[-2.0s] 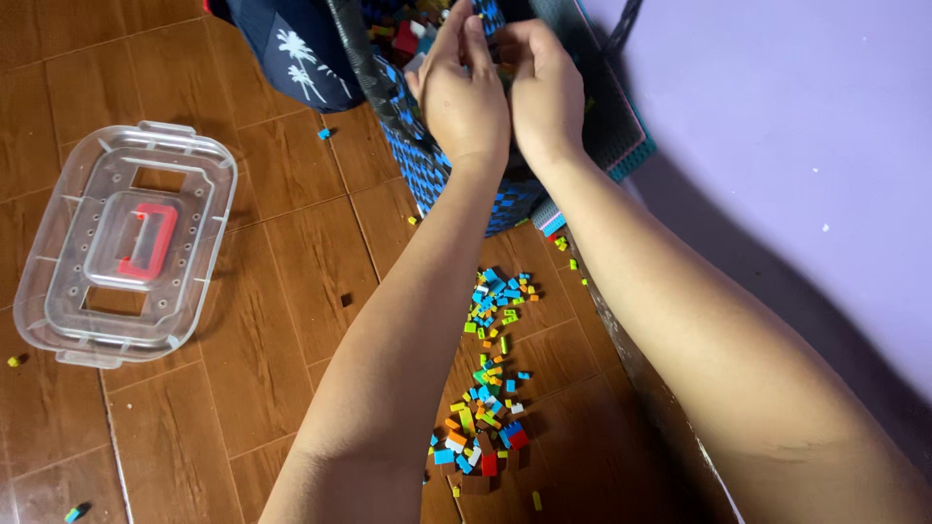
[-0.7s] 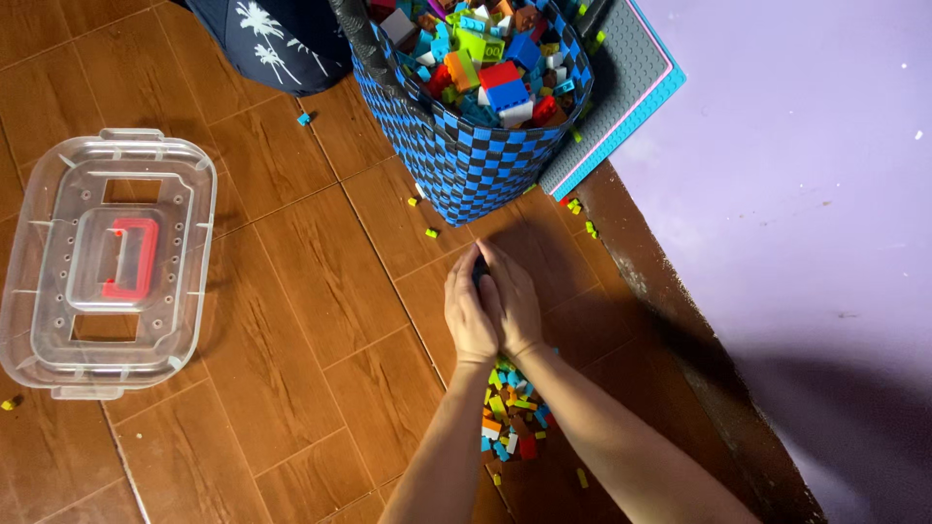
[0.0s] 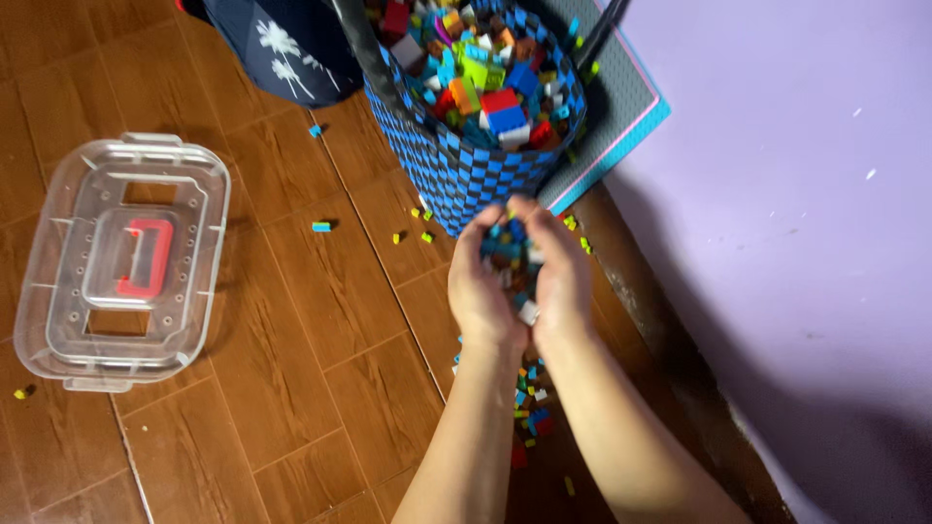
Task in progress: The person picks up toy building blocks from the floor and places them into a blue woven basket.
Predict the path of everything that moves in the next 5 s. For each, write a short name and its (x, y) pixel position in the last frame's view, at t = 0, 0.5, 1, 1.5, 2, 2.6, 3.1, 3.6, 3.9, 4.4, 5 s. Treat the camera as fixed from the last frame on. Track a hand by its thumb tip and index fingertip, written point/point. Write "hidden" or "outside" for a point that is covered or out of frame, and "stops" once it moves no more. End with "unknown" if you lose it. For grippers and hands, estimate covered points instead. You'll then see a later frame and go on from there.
handful of mostly blue small toy blocks: (511, 262) (491, 41) (496, 95) hidden hidden hidden hidden hidden hidden hidden hidden
handful of multicolored toy blocks: (529, 400) (529, 400) (529, 400) (505, 385) (494, 333) (495, 321) (502, 317) outside outside hidden hidden
left hand: (472, 226)/(494, 211) (466, 6)/outside (469, 288)/(454, 252) outside/(463, 487) (514, 394)/(464, 321) (508, 375)/(465, 308) (496, 353)/(466, 318) (492, 356)/(466, 334) (490, 354)/(468, 335) (488, 356)/(463, 340) (488, 358)/(463, 343)
right hand: (539, 216)/(520, 204) (518, 17)/(502, 11) (557, 281)/(567, 250) (491, 486)/(485, 413) (487, 387)/(469, 320) (485, 353)/(477, 313) (489, 313)/(495, 306) (512, 0)/(513, 24) outside (540, 311)/(562, 278) (469, 322)/(444, 284)

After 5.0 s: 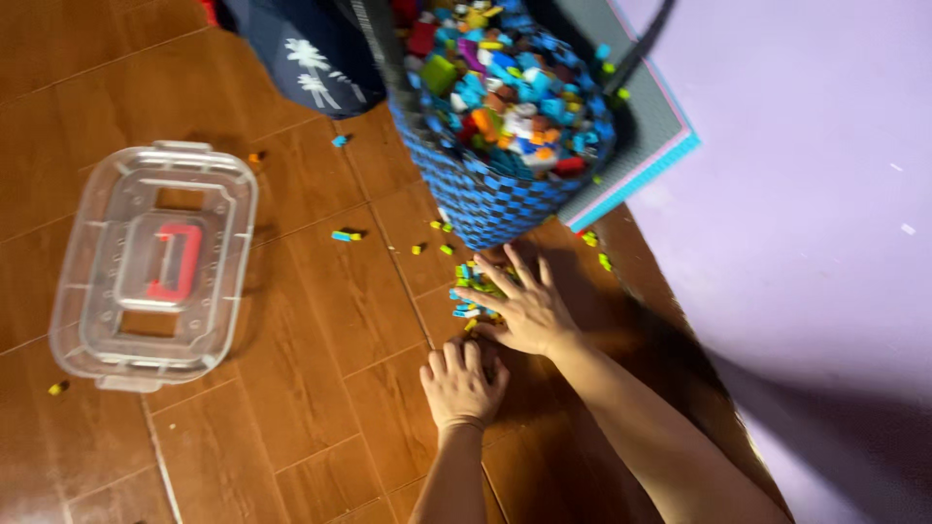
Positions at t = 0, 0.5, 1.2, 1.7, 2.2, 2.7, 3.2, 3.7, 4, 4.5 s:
handful of green and blue toy blocks: (495, 295) (492, 299) (509, 277) outside (466, 29) hidden hidden hidden hidden hidden
handful of assorted toy blocks: (467, 364) (469, 366) (469, 362) (470, 364) (463, 362) (458, 332) (515, 225) (535, 67) (538, 32) (511, 90)
left hand: (498, 365)/(472, 348) (493, 360)/(471, 349) (494, 357)/(471, 350) (494, 354)/(473, 346) (488, 355)/(468, 346) (469, 317)/(458, 324) (487, 253)/(487, 220) (520, 39)/(516, 44) outside (443, 278)/(436, 244)
right hand: (480, 328)/(456, 289) (469, 316)/(473, 293) (502, 259)/(503, 269) outside outside/(457, 1) (581, 173)/(579, 188) (537, 204)/(516, 212) (544, 27)/(521, 33) (551, 12)/outside (619, 241)/(629, 226)

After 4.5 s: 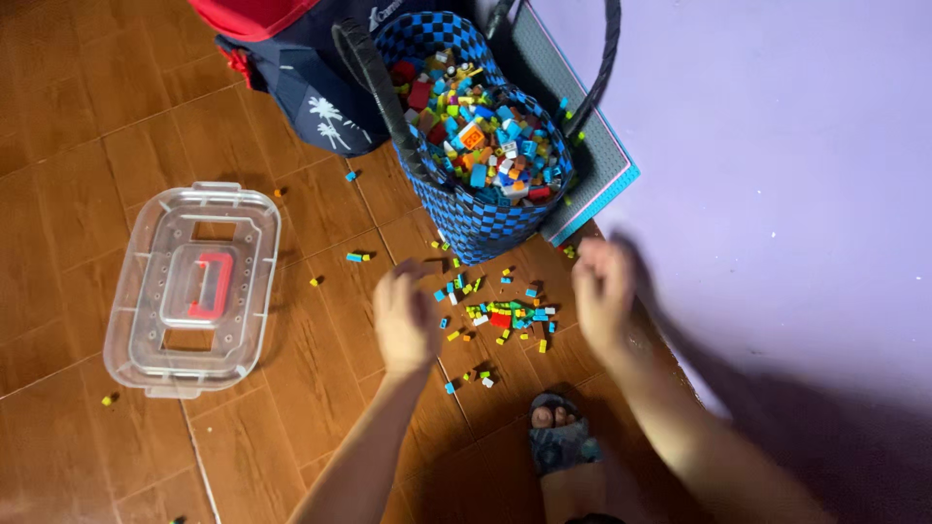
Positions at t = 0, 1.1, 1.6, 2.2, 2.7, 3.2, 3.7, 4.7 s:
bunch of toy blocks with red brick: (505, 316) (467, 323) (482, 299) (465, 47) (507, 68) hidden hidden hidden
few green and white toy blocks: (478, 378) (478, 378) (460, 363) (441, 345) (451, 353) (417, 349) (406, 345) (466, 131)
bunch of tiny lime and blue toy blocks: hidden hidden hidden (477, 294) (477, 294) (477, 294) (477, 294) (469, 313)
left hand: (427, 290)/(420, 261) (454, 325)/(455, 308) (468, 360)/(428, 333) (472, 349)/(460, 325) (465, 343)/(453, 341) (414, 324)/(420, 334) (398, 316)/(407, 328) (481, 117)/(482, 123)
right hand: (575, 257)/(584, 244) (453, 335)/(445, 294) (459, 287)/(465, 288) (421, 34)/(436, 47) (472, 21)/(468, 36) (551, 273)/(562, 252) (542, 286)/(552, 256) (453, 339)/(454, 285)

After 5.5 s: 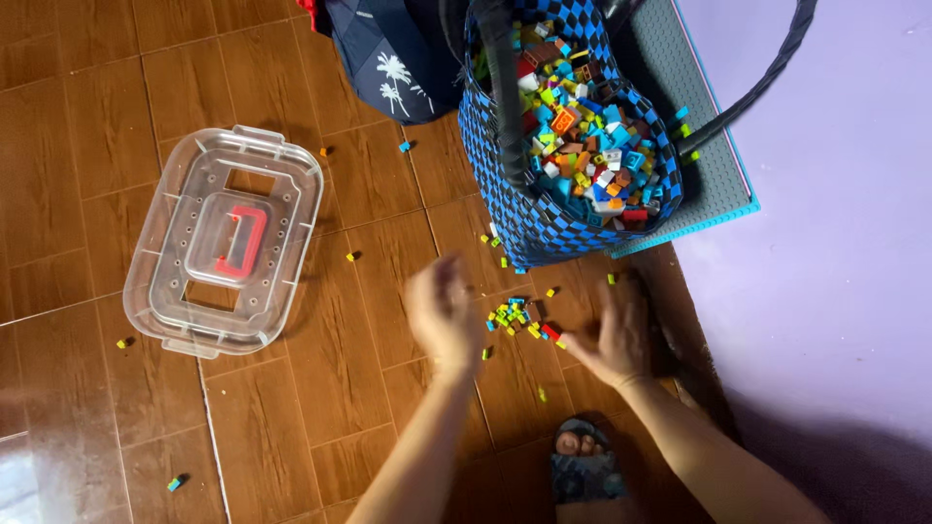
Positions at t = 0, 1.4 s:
bunch of tiny lime and blue toy blocks: (517, 317) (501, 302)
left hand: (454, 273)/(449, 254) (470, 336)/(457, 322)
right hand: (560, 334)/(597, 279) (489, 296)/(499, 304)

